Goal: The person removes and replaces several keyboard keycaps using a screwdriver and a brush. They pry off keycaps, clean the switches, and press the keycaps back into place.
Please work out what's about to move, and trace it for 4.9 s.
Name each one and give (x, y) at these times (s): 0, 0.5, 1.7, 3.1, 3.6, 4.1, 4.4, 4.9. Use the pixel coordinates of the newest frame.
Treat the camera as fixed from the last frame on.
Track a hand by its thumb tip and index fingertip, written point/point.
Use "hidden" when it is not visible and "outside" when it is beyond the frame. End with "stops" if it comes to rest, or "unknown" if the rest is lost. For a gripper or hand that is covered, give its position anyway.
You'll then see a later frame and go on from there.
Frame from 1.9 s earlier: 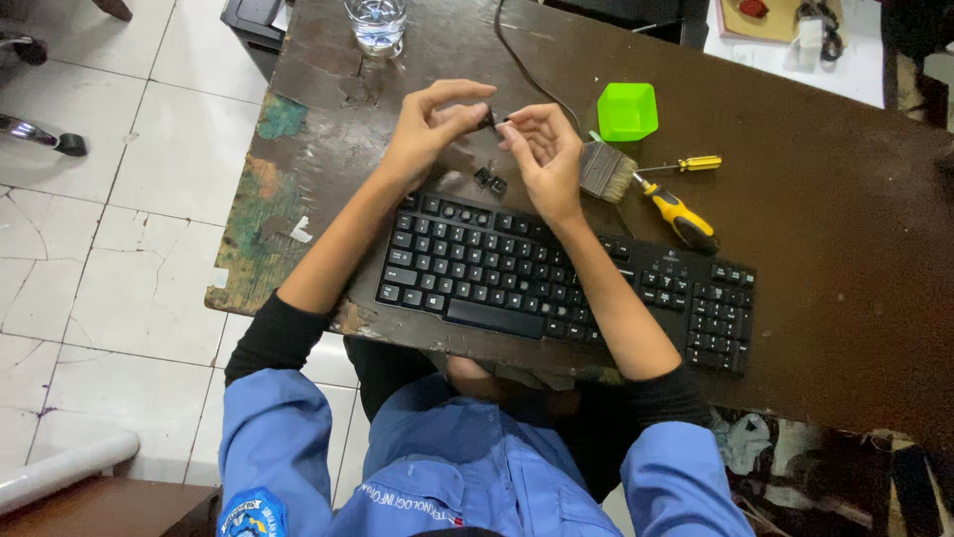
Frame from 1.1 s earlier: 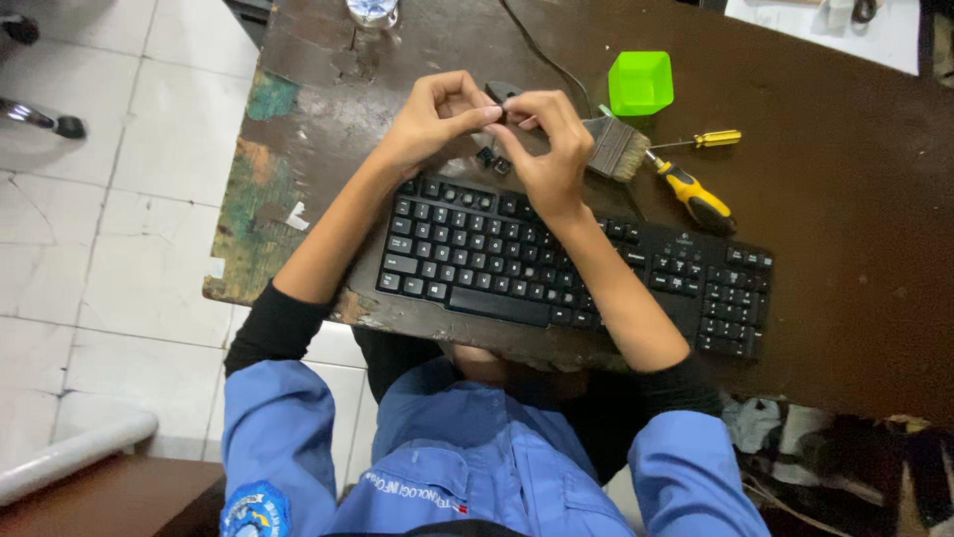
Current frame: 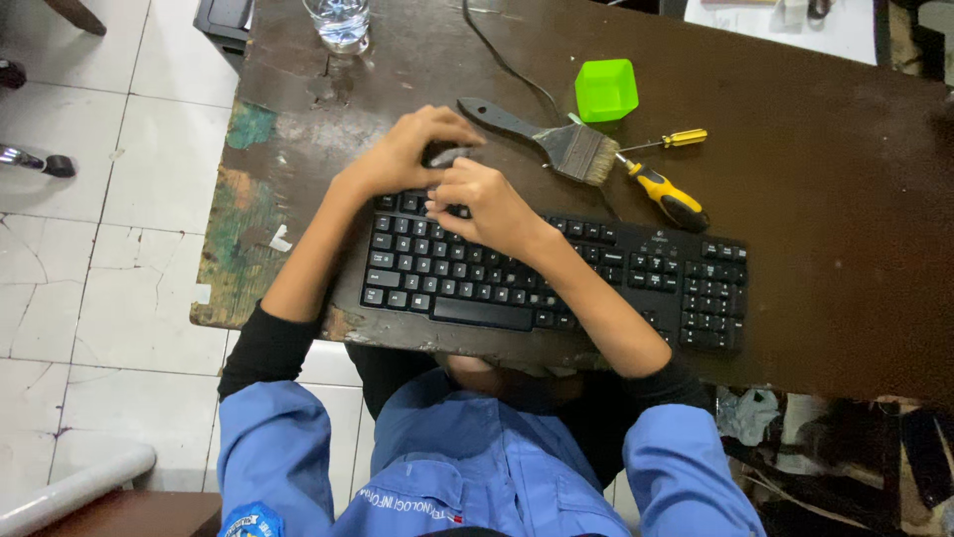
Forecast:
small black keycap: hidden hidden (481, 134) (458, 168) (461, 207) (458, 208) (457, 207) (465, 215)
left hand: (464, 182)/(478, 148) (456, 176)/(465, 167) (468, 139)/(474, 102) (444, 172)/(481, 135) (437, 133)/(451, 97) (445, 147)/(459, 114) (451, 152)/(462, 122) (457, 152)/(469, 132)
right hand: (429, 211)/(446, 211) (429, 211)/(446, 210) (477, 145)/(476, 122) (459, 174)/(453, 165) (443, 225)/(445, 205) (442, 218)/(457, 214) (441, 208)/(466, 212) (455, 224)/(451, 220)

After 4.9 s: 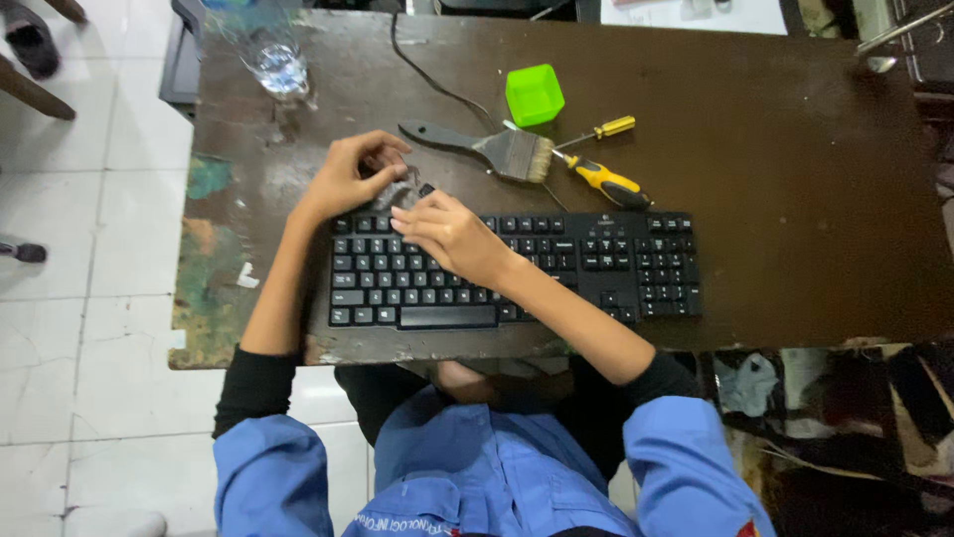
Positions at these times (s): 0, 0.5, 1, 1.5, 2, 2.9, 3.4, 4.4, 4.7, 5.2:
small black keycap: (426, 191) (426, 191) (426, 191) (426, 191) (426, 191) (425, 170) (422, 174) (411, 220) stops
left hand: (400, 172)/(408, 152) (399, 169)/(403, 154) (403, 173)/(405, 154) (407, 176)/(405, 163) (407, 179)/(411, 156) (425, 186)/(420, 159) (416, 172)/(414, 154) (398, 175)/(403, 163) (385, 174)/(388, 161) (352, 247)/(353, 216)
right hand: (402, 237)/(399, 234) (397, 228)/(399, 228) (393, 228)/(405, 230) (391, 233)/(404, 239) (430, 184)/(419, 168) (427, 175)/(432, 155) (421, 179)/(411, 160) (407, 226)/(408, 218) (410, 226)/(424, 230) (418, 217)/(425, 221)

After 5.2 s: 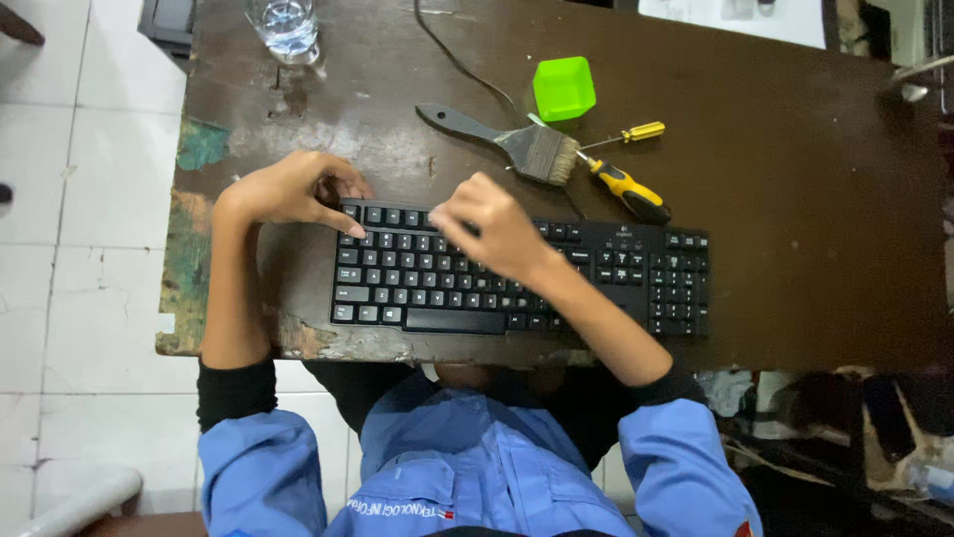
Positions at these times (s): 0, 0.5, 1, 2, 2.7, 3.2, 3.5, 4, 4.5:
large yellow and black screwdriver: (623, 185) (645, 164) (462, 269) (465, 241) (517, 207) (517, 203) (501, 197) (509, 185) (509, 185)
left hand: (362, 242)/(363, 207) (353, 228)/(365, 204) (347, 224)/(362, 203) (352, 228)/(359, 203) (376, 202)/(368, 199) (379, 194)/(369, 195) (377, 187)/(367, 189) (370, 77)/(355, 108) (363, 78)/(360, 112)
right hand: (436, 218)/(442, 222) (632, 176)/(654, 158) (462, 281)/(458, 252) (462, 259)/(452, 235) (512, 228)/(510, 194) (511, 216)/(511, 188) (506, 210)/(500, 191) (776, 79)/(776, 77) outside

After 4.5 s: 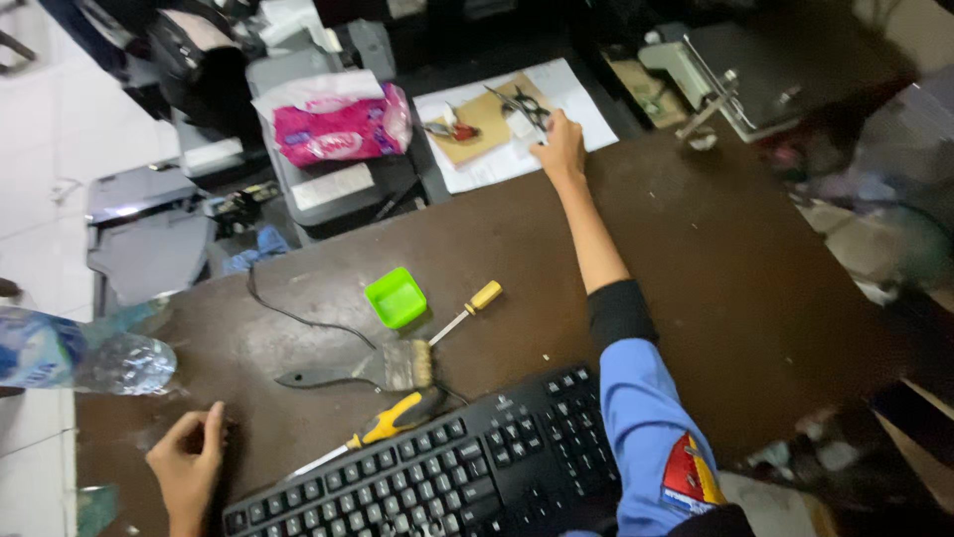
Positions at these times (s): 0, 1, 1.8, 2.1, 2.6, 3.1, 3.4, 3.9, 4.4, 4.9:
gray paintbrush: (385, 365) (385, 365) (368, 380) (316, 414) outside outside outside (240, 429) (307, 438) (307, 438)
small black keycap: hidden (265, 419) (197, 429) (213, 423) (208, 416) (208, 423) (210, 424) (199, 433) (236, 449) (246, 450)
left hand: (216, 408)/(223, 437) (165, 461)/(164, 456) (169, 467)/(169, 445) (181, 456)/(193, 441) (182, 446)/(188, 431) (181, 452)/(189, 439) (183, 453)/(190, 440) (182, 459)/(173, 457) (211, 460)/(220, 454) (223, 459)/(221, 468)
right hand: (538, 144)/(550, 131) (250, 441)/(224, 439) (377, 406)/(356, 367) (293, 445)/(298, 428) outside outside outside (234, 434)/(221, 412) (201, 500)/(188, 487) (217, 483)/(199, 484)

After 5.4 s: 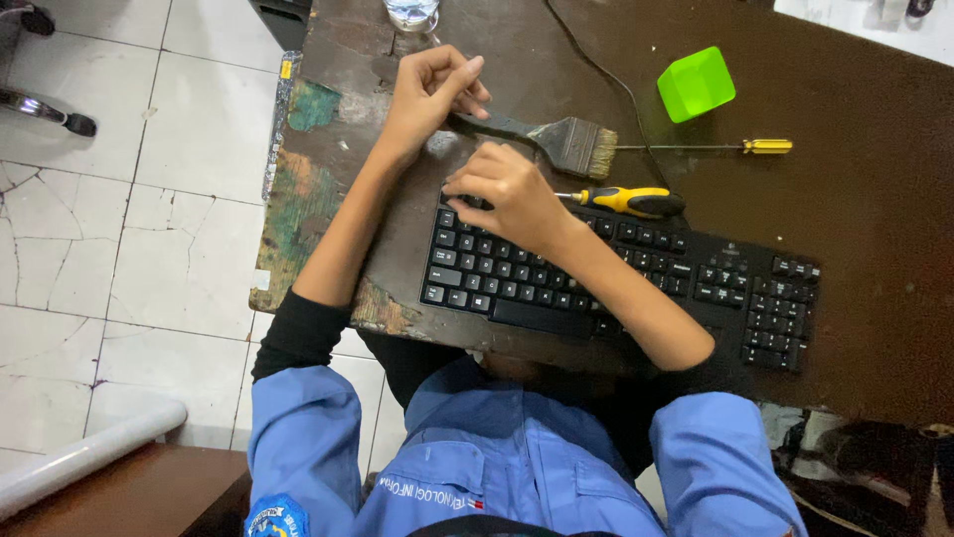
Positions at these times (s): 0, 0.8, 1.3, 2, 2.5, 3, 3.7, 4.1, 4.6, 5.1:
large yellow and black screwdriver: (619, 198) (619, 198) (619, 198) (632, 205) (808, 276) (922, 405) (814, 473) (817, 449) (799, 419) (879, 415)
left hand: (482, 62)/(473, 89) (485, 70)/(474, 94) (489, 70)/(478, 94) (488, 74)/(473, 95) (459, 69)/(445, 92) (553, 277)/(557, 268) (635, 373)/(651, 364) (647, 376)/(667, 363) (690, 364)/(701, 313) (678, 368)/(694, 310)
right hand: (447, 199)/(448, 193) (446, 200)/(459, 204) (447, 209)/(465, 218) (635, 204)/(635, 189) (784, 291)/(802, 261) (855, 403)/(879, 395) (781, 482)/(797, 454) (787, 451)/(798, 430) (744, 474)/(791, 437) (929, 470)/(915, 424)

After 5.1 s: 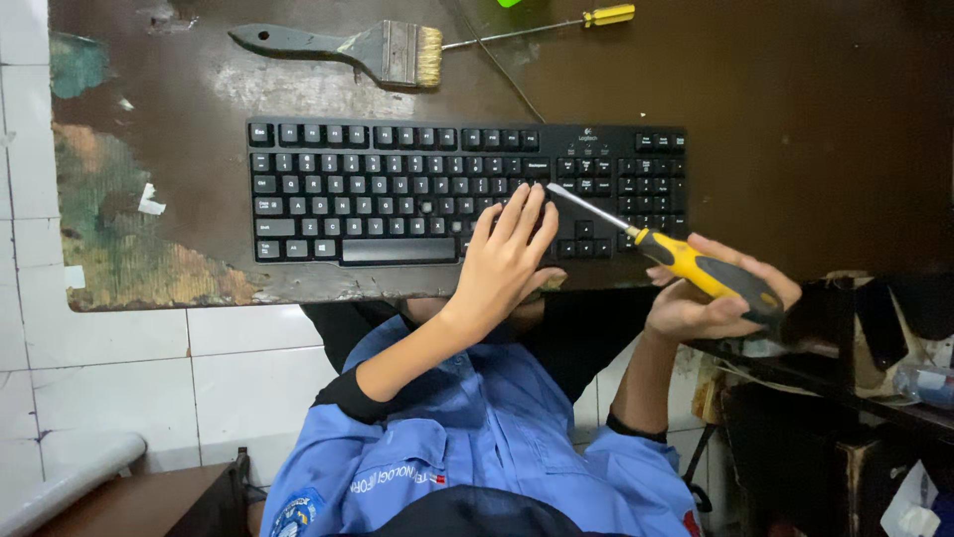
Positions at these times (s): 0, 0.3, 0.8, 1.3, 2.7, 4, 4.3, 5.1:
large yellow and black screwdriver: (678, 257) (635, 268) (608, 289) (606, 289) (590, 272) (595, 280) (596, 274) (661, 111)
wide black keycap: (537, 166) (537, 166) hidden hidden hidden (510, 167) (513, 163) hidden
left hand: (557, 273)/(550, 207) (553, 276)/(553, 210) (542, 180)/(552, 169) (547, 174)/(540, 175) (497, 107)/(510, 130) (511, 180)/(507, 160) (512, 176)/(514, 156) (531, 161)/(513, 148)
right hand: (746, 302)/(747, 264) (658, 325)/(696, 285) (619, 317)/(631, 297) (608, 316)/(625, 283) (584, 294)/(598, 258) (593, 300)/(603, 264) (595, 293)/(596, 265) (661, 129)/(663, 96)

